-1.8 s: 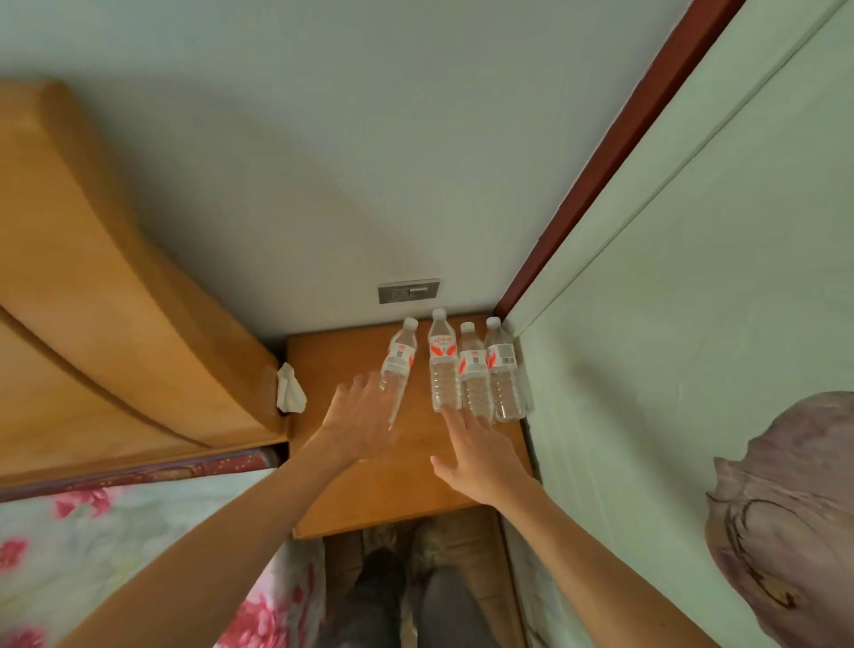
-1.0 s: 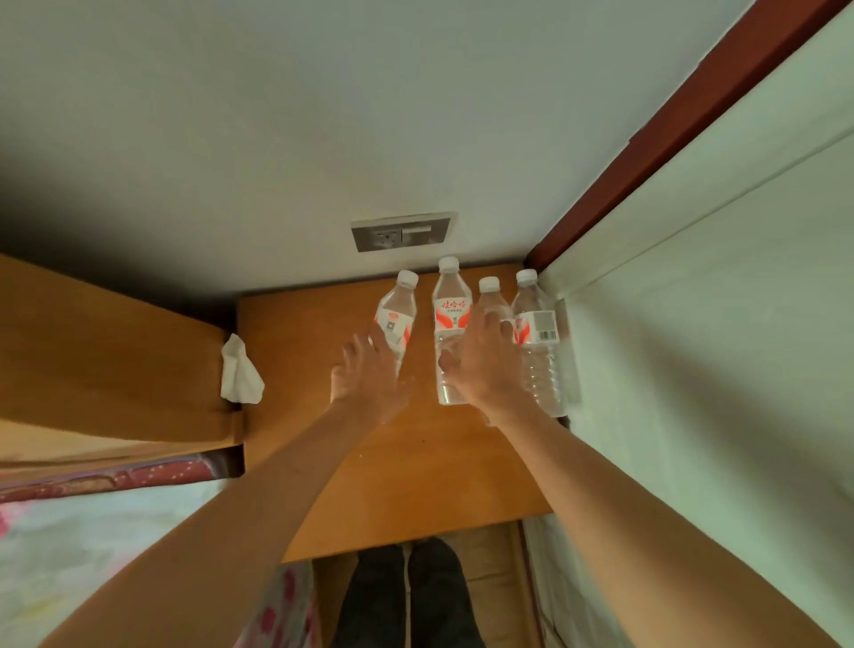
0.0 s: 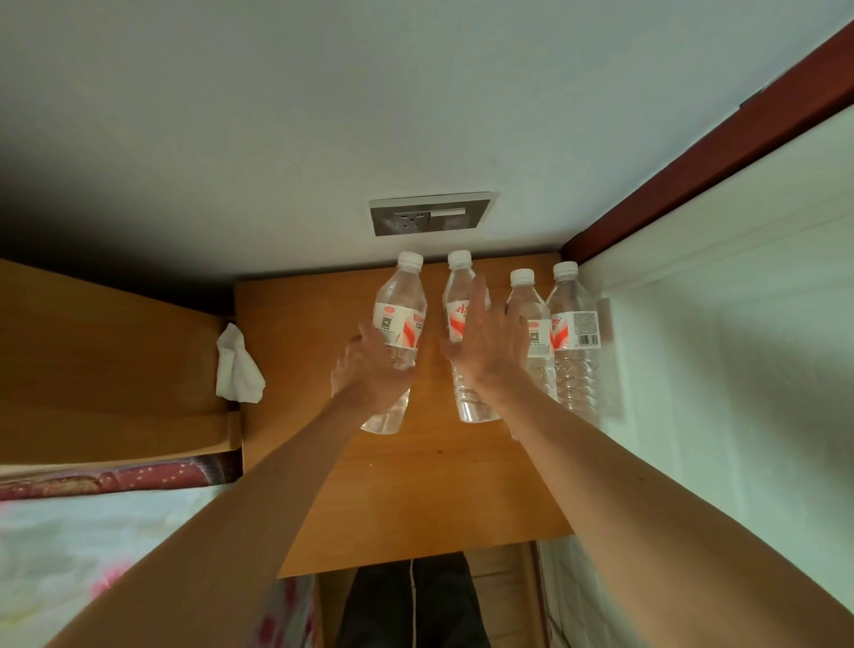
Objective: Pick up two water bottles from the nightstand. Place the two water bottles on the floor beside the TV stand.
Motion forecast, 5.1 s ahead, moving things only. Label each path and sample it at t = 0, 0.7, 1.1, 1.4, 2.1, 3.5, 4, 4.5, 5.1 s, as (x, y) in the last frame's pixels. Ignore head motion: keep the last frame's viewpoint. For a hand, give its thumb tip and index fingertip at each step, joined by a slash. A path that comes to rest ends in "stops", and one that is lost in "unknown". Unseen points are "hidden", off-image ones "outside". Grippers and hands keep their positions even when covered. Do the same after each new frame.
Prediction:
clear water bottle with red and white label: (396, 342) (375, 362) (352, 361) (327, 357) (1, 583) hidden hidden hidden hidden
clear water bottle with red and white label: (467, 337) (453, 354) (432, 367) (408, 379) (162, 629) hidden hidden hidden hidden
left hand: (420, 368)/(378, 333) (397, 382)/(354, 350) (375, 376)/(318, 345) (345, 378)/(264, 339) outside unknown
right hand: (435, 333)/(480, 272) (426, 363)/(468, 321) (382, 373)/(448, 322) (324, 389)/(419, 305) outside/(13, 393) unknown

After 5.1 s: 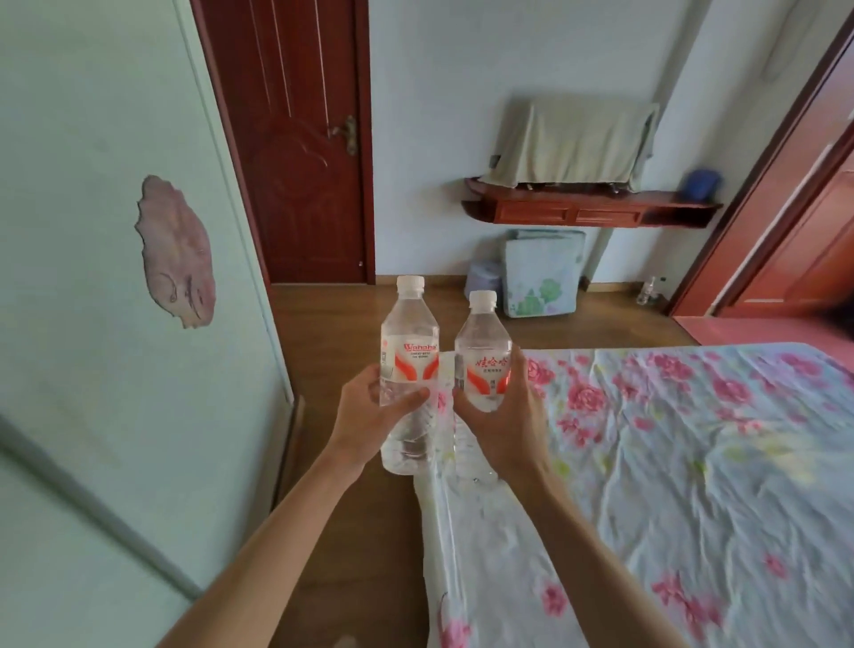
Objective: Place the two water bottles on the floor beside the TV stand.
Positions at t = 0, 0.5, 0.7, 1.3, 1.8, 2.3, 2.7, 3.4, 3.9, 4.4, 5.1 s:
clear water bottle with red and white label: (408, 377) (343, 290) (328, 265) (325, 220) (335, 186) (349, 171) (359, 154) (393, 148) (443, 147) (496, 152) (575, 162)
clear water bottle with red and white label: (482, 387) (391, 291) (374, 267) (361, 222) (366, 183) (375, 170) (382, 155) (414, 149) (461, 146) (510, 153) (585, 160)
left hand: (429, 390)/(412, 368) (355, 296)/(345, 283) (341, 272)/(332, 263) (337, 225)/(327, 217) (346, 192)/(337, 183) (358, 175)/(353, 170) (365, 156)/(361, 155) (398, 149)/(395, 150) (447, 148)/(444, 148) (497, 157)/(498, 153) (576, 163)/(578, 162)
right hand: (444, 385)/(493, 340) (363, 289)/(402, 255) (348, 265)/(385, 236) (339, 219)/(368, 197) (348, 181)/(371, 163) (362, 167)/(383, 152) (369, 152)/(392, 140) (403, 148)/(422, 137) (452, 144)/(471, 134) (502, 150)/(523, 143) (579, 156)/(602, 153)

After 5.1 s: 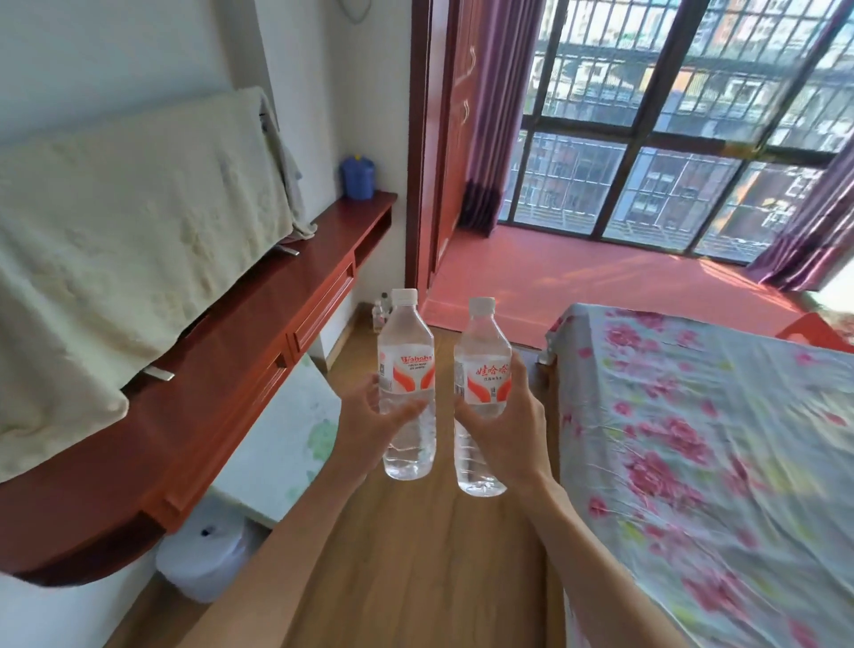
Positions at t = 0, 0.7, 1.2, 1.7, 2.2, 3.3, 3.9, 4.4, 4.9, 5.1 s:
clear water bottle with red and white label: (406, 385) (492, 267) (503, 226) (495, 192) (487, 176) (470, 175) (427, 188) (414, 216) (409, 266) (408, 284)
clear water bottle with red and white label: (482, 395) (553, 251) (554, 214) (536, 175) (523, 153) (498, 144) (446, 155) (424, 193) (417, 251) (414, 270)
left hand: (429, 397)/(406, 374) (505, 279)/(489, 266) (517, 234)/(500, 227) (505, 200)/(493, 194) (495, 183)/(484, 180) (479, 177)/(464, 178) (435, 197)/(422, 196) (423, 228)/(407, 227) (419, 280)/(409, 277) (417, 297)/(406, 292)
right hand: (447, 392)/(496, 343) (522, 266)/(558, 240) (527, 233)/(558, 208) (518, 193)/(541, 174) (506, 172)/(524, 155) (481, 172)/(484, 157) (433, 184)/(434, 174) (419, 222)/(413, 211) (420, 275)/(413, 266) (417, 293)/(412, 284)

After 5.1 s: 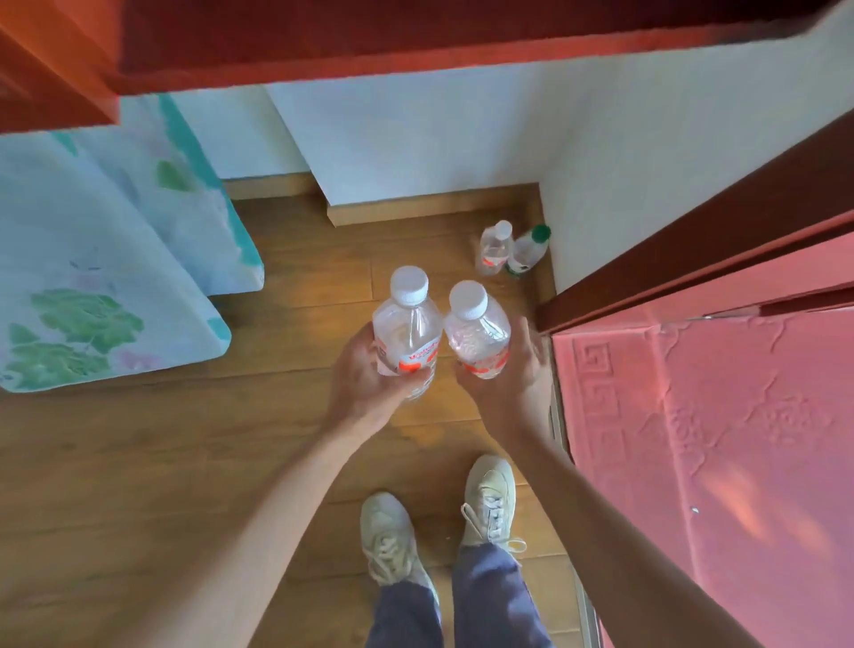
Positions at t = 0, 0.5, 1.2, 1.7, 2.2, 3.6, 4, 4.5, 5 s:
clear water bottle with red and white label: (407, 334) (426, 288) (428, 256) (422, 262) (423, 258) (418, 262) stops
clear water bottle with red and white label: (478, 334) (468, 284) (461, 261) (454, 262) stops
left hand: (430, 377)/(411, 331) (436, 315)/(423, 286) (439, 278)/(429, 250) (431, 284)/(427, 255) (434, 278)/(430, 249) (399, 383)/(376, 342) (311, 456)/(271, 387) outside unknown
right hand: (456, 366)/(492, 328) (445, 296)/(479, 265) (444, 264)/(478, 245) (439, 265)/(473, 244) (439, 262)/(475, 243) (442, 386)/(455, 347) (409, 461)/(411, 382) outside unknown

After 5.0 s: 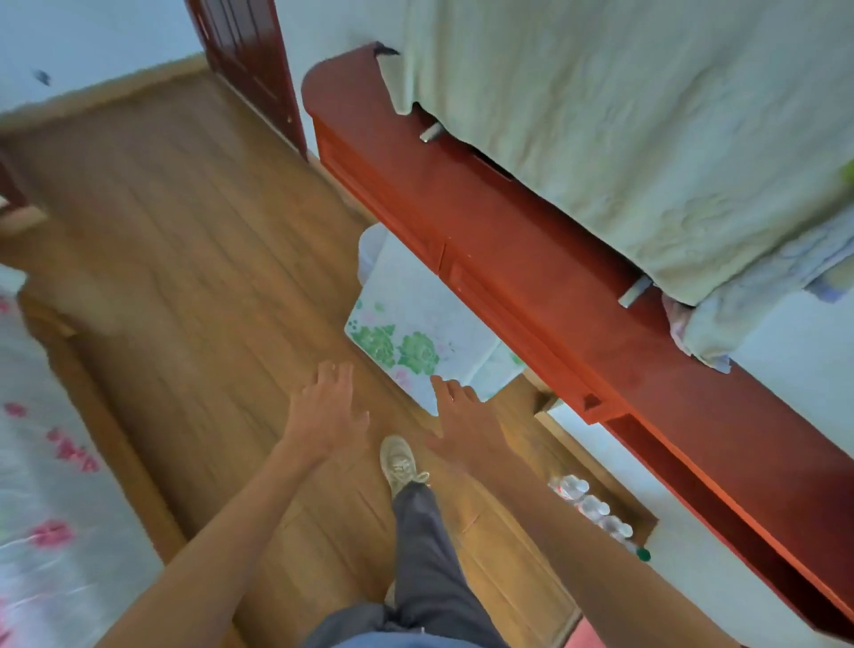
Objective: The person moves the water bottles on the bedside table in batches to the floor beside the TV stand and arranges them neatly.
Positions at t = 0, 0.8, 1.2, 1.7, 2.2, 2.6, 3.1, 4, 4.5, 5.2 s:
left hand: (366, 411)/(348, 366) (117, 274)/(74, 249) outside outside outside outside outside outside outside outside
right hand: (426, 428)/(434, 375) (150, 244)/(125, 197) outside outside outside outside outside outside outside outside

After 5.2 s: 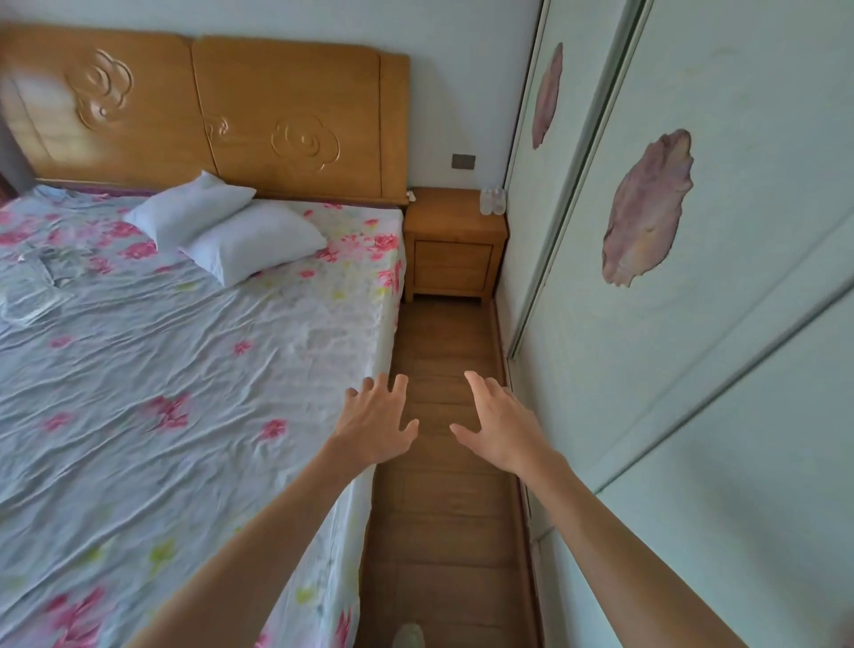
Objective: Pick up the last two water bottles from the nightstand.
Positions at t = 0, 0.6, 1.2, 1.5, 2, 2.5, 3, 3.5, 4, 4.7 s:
left hand: (422, 414)/(405, 372) (426, 295)/(411, 268) (453, 224)/(438, 205) (455, 210)/(442, 196) (456, 171)/(446, 159) (462, 153)/(454, 145) (469, 141)/(460, 134) (475, 153)/(469, 149) (480, 174)/(476, 175) (498, 198)/(486, 186)
right hand: (449, 420)/(468, 364) (451, 297)/(464, 260) (474, 226)/(483, 199) (474, 214)/(483, 190) (473, 179)/(483, 161) (476, 158)/(484, 145) (483, 149)/(491, 140) (490, 154)/(499, 148) (495, 174)/(504, 173) (494, 196)/(506, 190)

